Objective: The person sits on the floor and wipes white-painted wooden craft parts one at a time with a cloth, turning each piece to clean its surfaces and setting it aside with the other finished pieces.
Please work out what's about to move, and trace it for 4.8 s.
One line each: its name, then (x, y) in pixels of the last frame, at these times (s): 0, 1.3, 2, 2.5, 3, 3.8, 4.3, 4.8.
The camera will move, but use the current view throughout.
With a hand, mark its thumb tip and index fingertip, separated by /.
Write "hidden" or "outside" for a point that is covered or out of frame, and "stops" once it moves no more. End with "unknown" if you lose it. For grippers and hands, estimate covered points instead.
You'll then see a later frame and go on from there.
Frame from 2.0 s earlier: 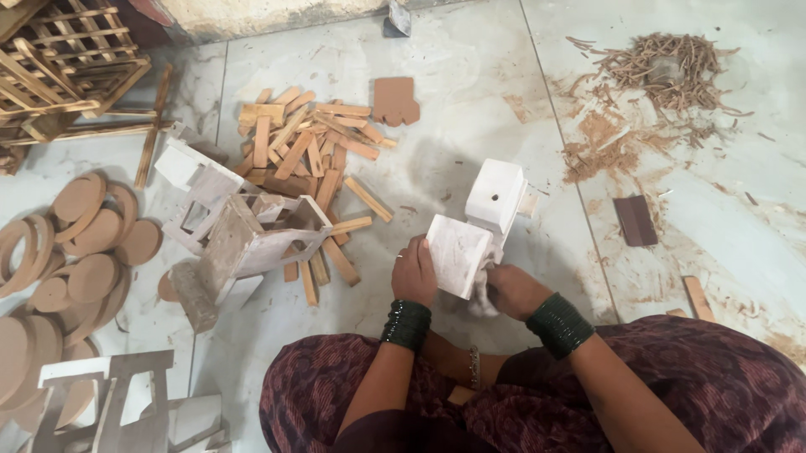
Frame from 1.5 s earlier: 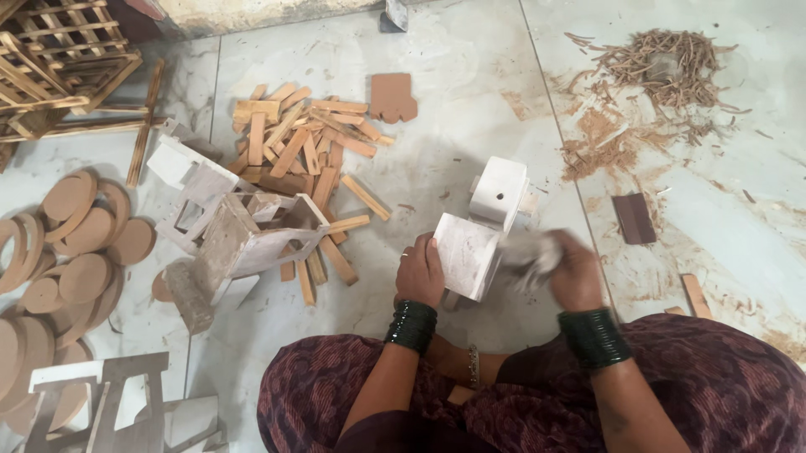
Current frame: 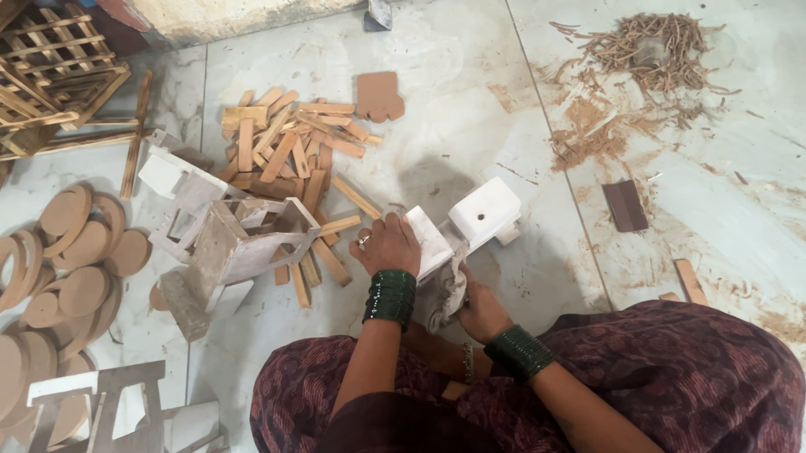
white wooden toy tractor body: (453, 234) (464, 252) (462, 270) (477, 236) (478, 237) (474, 225) (468, 230) (455, 240)
crumpled grey wiping cloth: (453, 287) (545, 215) (537, 242) (570, 231) (553, 255) (566, 249) (560, 254) (528, 255)
left hand: (404, 223)/(397, 228) (416, 234)/(408, 239) (390, 245)/(379, 236) (412, 251)/(392, 226) (409, 256)/(408, 241) (396, 259)/(395, 238) (407, 275)/(392, 245) (414, 255)/(380, 225)
right hand: (454, 306)/(457, 261) (544, 210)/(540, 211) (544, 224)/(535, 248) (577, 224)/(560, 227) (547, 239)/(547, 242) (569, 224)/(553, 215) (552, 239)/(544, 228) (527, 288)/(533, 262)

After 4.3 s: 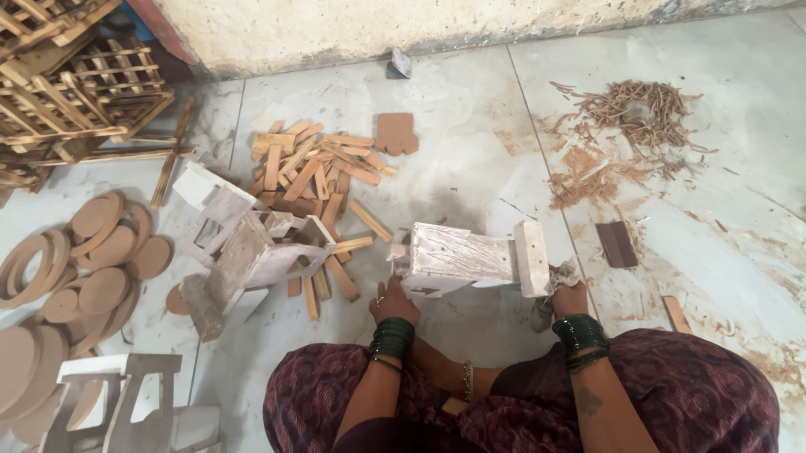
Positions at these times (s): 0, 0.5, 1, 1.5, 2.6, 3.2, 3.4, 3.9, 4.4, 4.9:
white wooden toy tractor body: (471, 258) (459, 267) (432, 271) (442, 267) (456, 269) (466, 265) (467, 265) (470, 266) (470, 263) (461, 262)
crumpled grey wiping cloth: (558, 287) (528, 286) (475, 347) (477, 332) (490, 214) (458, 293) (463, 271) (470, 290) (463, 295) (506, 264)
left hand: (410, 298)/(398, 268) (420, 277)/(389, 246) (412, 260)/(353, 228) (442, 269)/(404, 232) (442, 289)/(419, 257) (453, 305)/(428, 277) (441, 309)/(424, 265) (444, 310)/(427, 266) (453, 304)/(429, 265) (472, 320)/(416, 281)
right hand: (550, 272)/(543, 261) (526, 319)/(532, 294) (483, 356)/(482, 332) (481, 343)/(479, 310) (477, 214)/(499, 175) (467, 324)/(438, 271) (481, 298)/(446, 250) (490, 300)/(445, 267) (492, 318)/(445, 272) (525, 276)/(524, 249)

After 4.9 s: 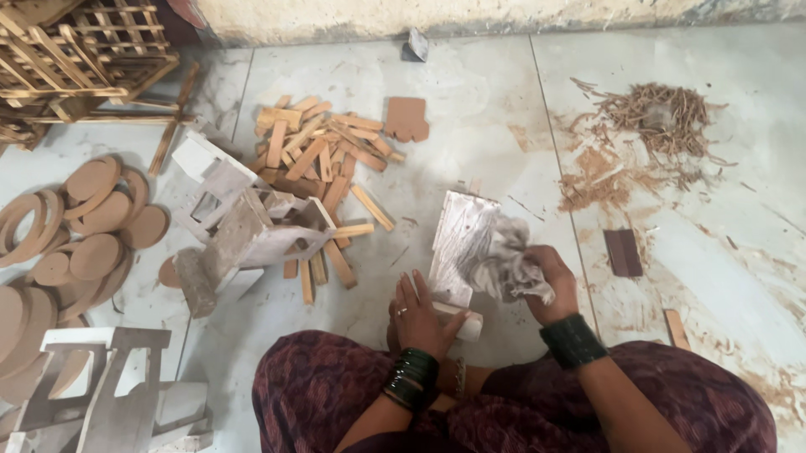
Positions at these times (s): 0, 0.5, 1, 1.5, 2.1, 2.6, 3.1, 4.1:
white wooden toy tractor body: (461, 255) (461, 257) (465, 251) (470, 258) (480, 266) (487, 257) stops
crumpled grey wiping cloth: (506, 262) (456, 246) (451, 281) (489, 277) (469, 237) (454, 296) (484, 227) (486, 270)
left hand: (466, 315)/(414, 271) (470, 326)/(408, 264) (450, 314)/(404, 261) (452, 330)/(426, 304) (463, 342)/(445, 322) (469, 349)/(455, 323) (472, 344)/(456, 321) (474, 338)/(459, 313)
right hand: (524, 275)/(526, 247) (458, 276)/(448, 263) (442, 312)/(439, 301) (506, 299)/(500, 288) (481, 241)/(465, 232) (463, 307)/(452, 295) (488, 247)/(473, 241) (503, 282)/(496, 279)

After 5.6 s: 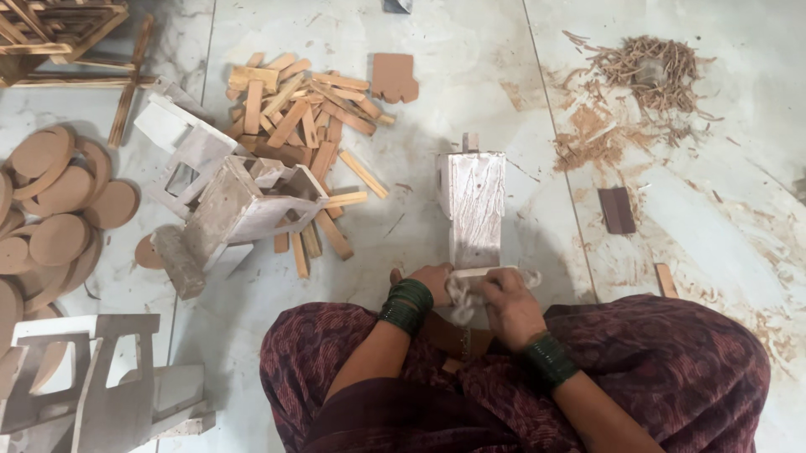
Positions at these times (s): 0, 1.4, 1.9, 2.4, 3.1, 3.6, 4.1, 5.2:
white wooden toy tractor body: (475, 216) (487, 221) (470, 174) (482, 211) (471, 218) (467, 214) (476, 222) (478, 227)
crumpled grey wiping cloth: (469, 296) (483, 135) (529, 202) (515, 287) (514, 252) (504, 209) (526, 218) (536, 255)
left hand: (462, 301)/(447, 275) (488, 310)/(473, 281) (471, 248)/(435, 209) (499, 283)/(458, 230) (480, 275)/(458, 223) (466, 268)/(462, 222) (474, 279)/(460, 229) (490, 281)/(463, 231)
right hand: (490, 297)/(473, 286) (469, 147)/(492, 147) (516, 215)/(532, 190) (500, 293)/(517, 278) (498, 251)/(508, 240) (494, 200)/(500, 201) (507, 220)/(527, 196) (525, 252)/(525, 248)

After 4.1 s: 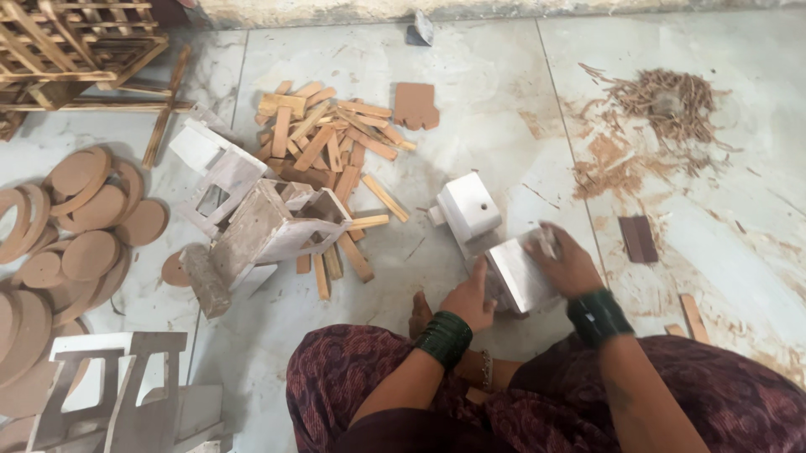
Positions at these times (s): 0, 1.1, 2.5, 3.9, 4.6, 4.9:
white wooden toy tractor body: (496, 247) (497, 252) (484, 236) (325, 100) stops
white wooden toy tractor body: (264, 234) (264, 234) (264, 234) (264, 234) (353, 228) (481, 247)
crumpled grey wiping cloth: (544, 243) (555, 281) (529, 280) (363, 172) (459, 225) (585, 260)
left hand: (490, 304)/(477, 252) (507, 305)/(480, 255) (495, 283)/(487, 263) (528, 357)/(509, 343) (522, 339)/(497, 336) (514, 326)/(520, 312)
right hand: (526, 245)/(545, 221) (544, 277)/(542, 273) (518, 264)/(509, 263) (354, 182)/(348, 171) (448, 220)/(444, 214) (576, 249)/(564, 243)

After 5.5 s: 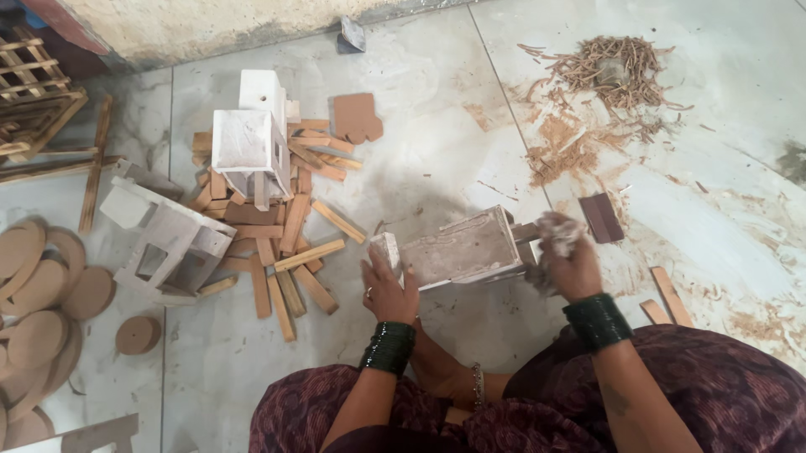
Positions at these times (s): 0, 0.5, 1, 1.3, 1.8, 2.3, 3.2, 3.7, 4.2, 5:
white wooden toy tractor body: (453, 252) (443, 253) (450, 252) (464, 254) (474, 248) (477, 249) (464, 232) (480, 248) (482, 231) (487, 242)
crumpled grey wiping cloth: (554, 242) (493, 238) (470, 230) (453, 237) (426, 247) (546, 229) (550, 247) (555, 268) (547, 260) (591, 254)
left hand: (411, 271)/(369, 247) (402, 270)/(365, 240) (405, 269)/(367, 239) (420, 269)/(382, 239) (422, 277)/(385, 238) (432, 269)/(393, 239) (420, 258)/(388, 226) (421, 254)/(396, 251) (422, 266)/(397, 236) (435, 288)/(428, 241)
right hand: (545, 240)/(546, 224) (445, 241)/(457, 200) (448, 266)/(437, 238) (494, 251)/(484, 228) (427, 244)/(424, 227) (529, 227)/(529, 215) (544, 248)/(541, 229) (536, 253)/(543, 242) (534, 256)/(540, 248) (581, 249)/(585, 233)

